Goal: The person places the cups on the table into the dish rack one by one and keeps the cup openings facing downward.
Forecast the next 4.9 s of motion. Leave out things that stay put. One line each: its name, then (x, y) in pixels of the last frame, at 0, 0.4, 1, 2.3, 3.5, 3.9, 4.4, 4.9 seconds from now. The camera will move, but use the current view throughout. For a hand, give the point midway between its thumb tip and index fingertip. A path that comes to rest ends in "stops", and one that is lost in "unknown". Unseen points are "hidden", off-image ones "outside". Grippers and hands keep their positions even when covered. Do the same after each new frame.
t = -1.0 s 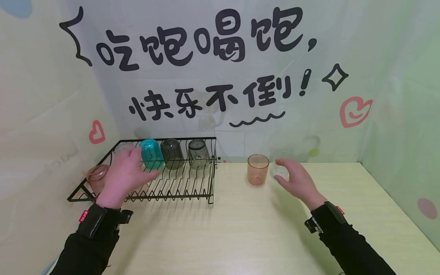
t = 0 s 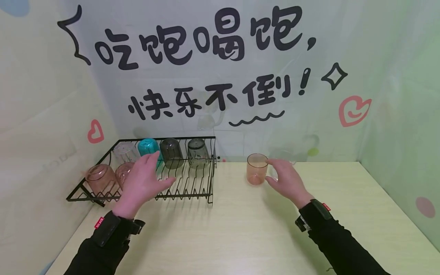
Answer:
pink translucent cup: (256, 169) (256, 169) (256, 169) (256, 168) (259, 171) (259, 174) (266, 170) (269, 163)
left hand: (165, 164) (173, 167) (183, 171) (196, 174) (215, 170) (217, 169) (220, 168) (220, 165)
right hand: (261, 168) (256, 169) (253, 168) (248, 166) (254, 175) (254, 177) (261, 174) (266, 168)

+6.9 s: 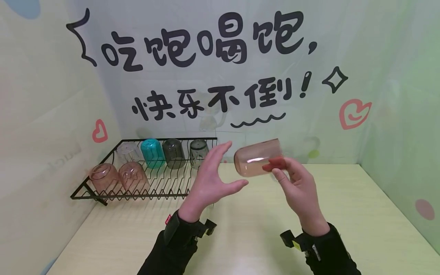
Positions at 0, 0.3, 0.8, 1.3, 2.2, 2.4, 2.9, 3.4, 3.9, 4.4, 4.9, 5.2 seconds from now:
pink translucent cup: (258, 158) (256, 160) (254, 162) (252, 163) (251, 164) (248, 164) (238, 161) (231, 161) (222, 161) (215, 161) (208, 158) (202, 158)
left hand: (235, 161) (238, 162) (240, 163) (239, 162) (238, 162) (236, 162) (225, 159) (219, 159) (212, 158) (206, 158) (199, 156) (193, 156)
right hand: (266, 165) (264, 166) (263, 168) (262, 169) (263, 170) (265, 169) (273, 167) (277, 167) (279, 168) (281, 169) (284, 169) (285, 171)

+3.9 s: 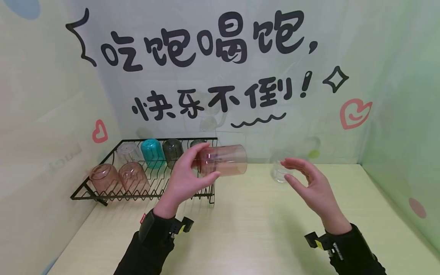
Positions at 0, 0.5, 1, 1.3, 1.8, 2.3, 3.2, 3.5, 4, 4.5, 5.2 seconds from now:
pink translucent cup: (222, 161) (215, 161) (208, 158) (203, 159) (193, 159) (186, 161) (176, 164) (174, 165) (170, 170) (169, 174) (168, 177)
left hand: (212, 158) (206, 158) (199, 156) (194, 156) (186, 157) (179, 157) (172, 159) (169, 160) (165, 165) (164, 168) (165, 169)
right hand: (280, 168) (282, 169) (284, 169) (286, 171) (288, 173) (289, 175) (289, 177) (288, 178) (290, 179) stops

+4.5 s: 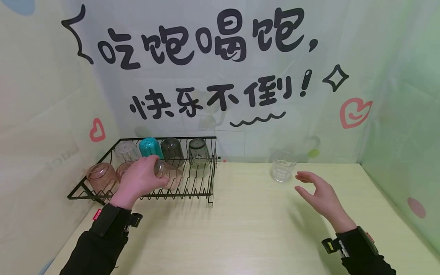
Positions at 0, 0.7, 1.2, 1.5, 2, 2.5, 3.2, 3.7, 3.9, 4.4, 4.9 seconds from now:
left hand: (163, 167) (164, 169) (164, 169) (165, 175) (164, 175) (164, 170) (164, 157) (171, 157) (174, 157) (181, 157) (188, 162)
right hand: (291, 179) (290, 181) (289, 179) (289, 176) (289, 174) (288, 172) (287, 168) (285, 167) (285, 167) (284, 165) (280, 165)

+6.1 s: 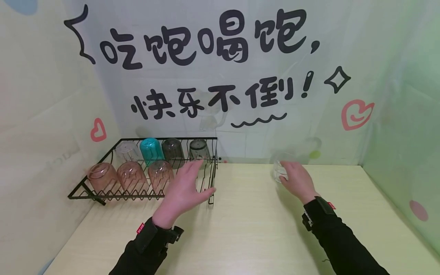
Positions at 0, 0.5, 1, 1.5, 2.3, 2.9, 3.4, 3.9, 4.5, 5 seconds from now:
clear faceted glass: (283, 168) (283, 168) (282, 168) (283, 168) (285, 169) (282, 175) (281, 172) (280, 167) (277, 160) (272, 155)
left hand: (207, 172) (212, 175) (223, 175) (228, 174) (231, 172) (231, 171) (230, 167) (230, 164) (233, 164) (236, 161)

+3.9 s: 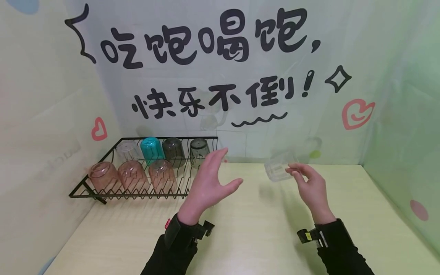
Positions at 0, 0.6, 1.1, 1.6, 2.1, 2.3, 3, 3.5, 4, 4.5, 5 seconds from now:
clear faceted glass: (280, 167) (278, 159) (273, 155) (270, 155) (263, 161) (262, 162) (261, 162) (257, 165) (247, 160) (238, 159) (228, 160)
left hand: (231, 163) (233, 164) (236, 161) (243, 162) (247, 163) (249, 164) (246, 164) (243, 165) (233, 161) (225, 158) (218, 159)
right hand: (284, 167) (283, 164) (283, 163) (284, 165) (275, 171) (275, 172) (272, 173) (270, 174) (272, 173) (278, 172) (282, 174)

